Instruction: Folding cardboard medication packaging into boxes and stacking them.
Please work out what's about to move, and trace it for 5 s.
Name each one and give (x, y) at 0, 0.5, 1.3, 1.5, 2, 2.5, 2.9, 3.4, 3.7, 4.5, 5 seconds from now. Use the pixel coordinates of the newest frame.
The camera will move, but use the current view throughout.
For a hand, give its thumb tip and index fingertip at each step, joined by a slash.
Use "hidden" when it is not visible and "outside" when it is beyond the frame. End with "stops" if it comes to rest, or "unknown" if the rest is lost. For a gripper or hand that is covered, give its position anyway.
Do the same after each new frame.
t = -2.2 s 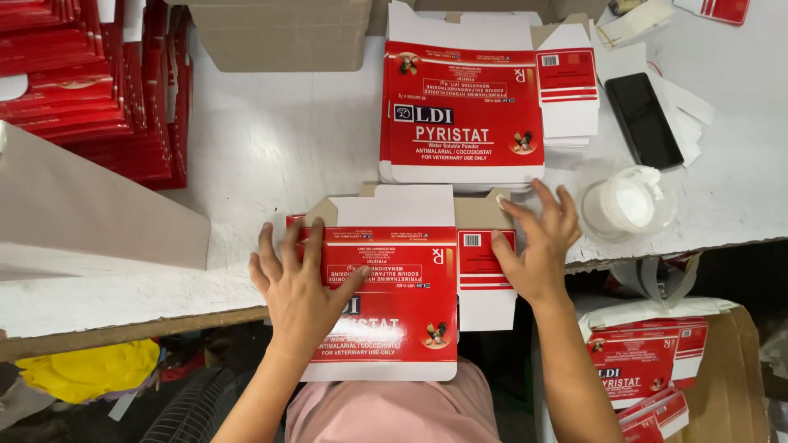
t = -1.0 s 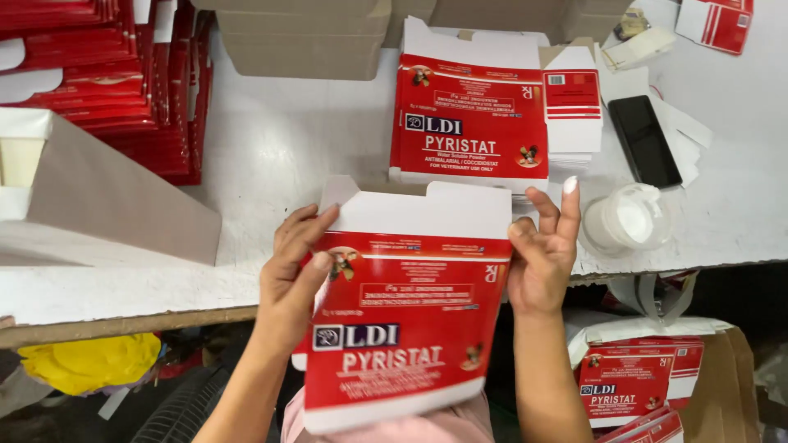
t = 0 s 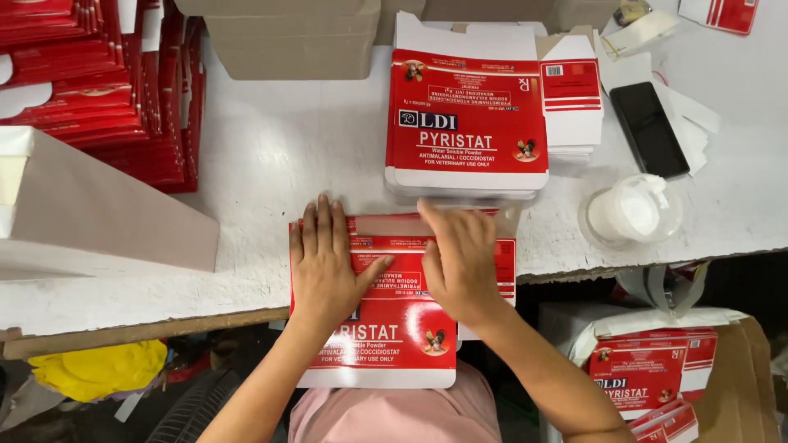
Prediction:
red Pyristat carton: (394, 302) (412, 306) (394, 299) (394, 298) (351, 347) hidden hidden hidden hidden hidden hidden
red Pyristat carton: (483, 106) (483, 106) (483, 106) (483, 106) (418, 257) (386, 294) (384, 293) (428, 285) (414, 311) (401, 283) (400, 278)
left hand: (391, 258)/(333, 201) (391, 269)/(326, 206) (393, 268)/(345, 201) (388, 268)/(398, 235) (310, 237)/(346, 234) (278, 247)/(305, 233) (284, 250)/(307, 243) (334, 234)/(354, 247) (310, 228)/(322, 232) (374, 272)/(322, 212) (375, 272)/(324, 211)
right hand: (435, 246)/(426, 205) (542, 235)/(567, 201) (484, 211)/(505, 166) (476, 190)/(484, 128) (474, 314)/(471, 261) (530, 249)/(575, 179) (509, 266)/(538, 192) unknown

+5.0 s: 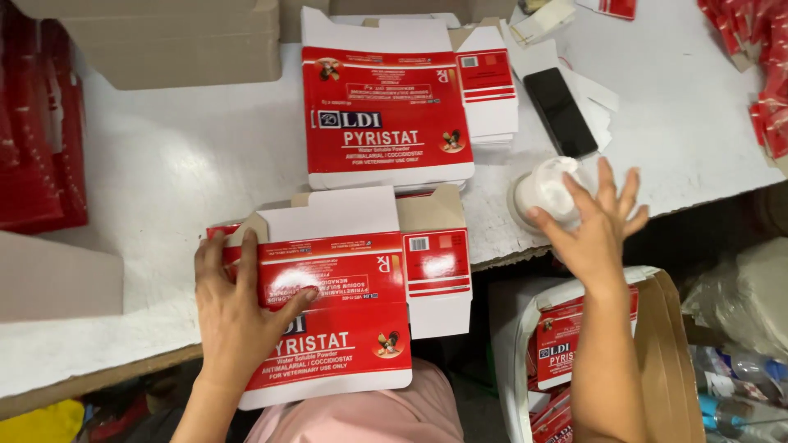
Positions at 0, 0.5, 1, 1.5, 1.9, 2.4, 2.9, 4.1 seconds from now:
red Pyristat carton: (339, 298) (340, 299) (333, 300) (330, 307) (322, 313) (343, 324) (335, 307) (335, 306)
left hand: (312, 293)/(247, 236) (315, 295)/(247, 243) (313, 291)/(238, 241) (309, 295)/(232, 244) (247, 297)/(236, 258) (257, 271)/(262, 264) (329, 272)/(253, 219) (333, 281)/(289, 218)
right hand: (528, 218)/(553, 191) (433, 235)/(454, 190) (391, 245)/(401, 195) (293, 270)/(277, 233) (419, 231)/(464, 174) (422, 226)/(441, 180) (377, 244)/(356, 208) (426, 197)/(442, 138)

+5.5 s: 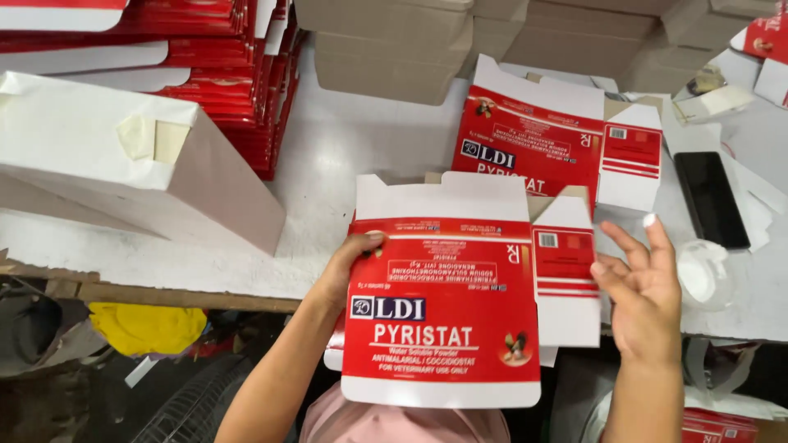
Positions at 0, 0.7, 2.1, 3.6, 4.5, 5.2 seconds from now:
red Pyristat carton: (456, 293) (466, 328) (456, 290) (441, 289) (458, 301) (473, 304)
left hand: (380, 233)/(403, 238) (387, 231)/(392, 248) (426, 283)/(392, 217) (422, 277)/(374, 211) (414, 232)/(417, 211) (426, 226)/(431, 206)
right hand: (600, 267)/(650, 214) (599, 266)/(571, 244) (658, 274)/(695, 250) (408, 240)/(394, 204) (561, 243)/(630, 206) (587, 231)/(652, 190)

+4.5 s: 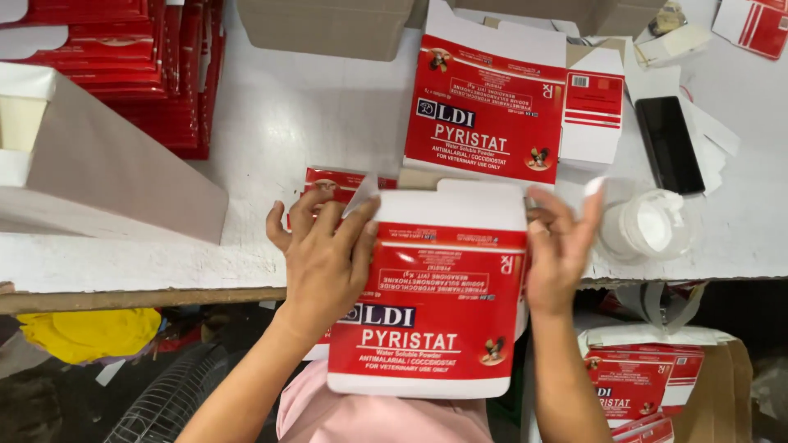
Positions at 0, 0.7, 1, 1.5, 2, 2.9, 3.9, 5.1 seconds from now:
red Pyristat carton: (425, 295) (441, 297) (425, 291) (396, 279) (402, 280) (396, 296) (379, 296) hidden
bunch of folded red Pyristat cartons: (339, 185) (339, 185) (339, 185) (339, 185) (339, 185) (339, 185) (339, 185) (406, 274)
left hand: (372, 228)/(374, 204) (385, 222)/(389, 197) (359, 217)/(362, 214) (396, 254)/(344, 189) (401, 255)/(323, 181) (391, 253)/(333, 184) (453, 272)/(441, 210) (312, 248)/(287, 211)
right hand: (529, 227)/(597, 184) (554, 213)/(618, 164) (508, 225)/(551, 176) (446, 201)/(441, 159) (529, 232)/(571, 203) (498, 230)/(529, 191) (450, 212)/(472, 173) (515, 268)/(564, 224)

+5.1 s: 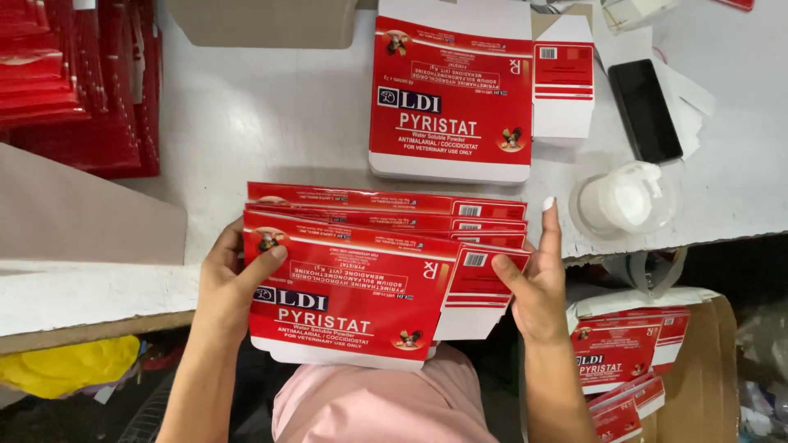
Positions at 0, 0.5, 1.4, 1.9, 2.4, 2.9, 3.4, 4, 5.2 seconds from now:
bunch of folded red Pyristat cartons: (379, 277) (354, 300) (398, 244) (392, 221) (418, 244) (435, 249) (427, 258) (458, 242) (366, 280)
left hand: (281, 250)/(251, 211) (236, 273)/(224, 253) (305, 263)/(171, 177) (311, 250)/(205, 172) (266, 221)/(264, 146) (356, 215)/(284, 199) (187, 117)/(202, 170) (348, 246)/(330, 150) (351, 243)/(314, 198)
right hand: (498, 254)/(548, 202) (496, 257)/(558, 201) (526, 262)/(682, 185) (526, 239)/(659, 159) (542, 209)/(678, 149) (541, 214)/(673, 156) (551, 227)/(673, 161) (548, 240)/(679, 167) (465, 219)/(517, 170)

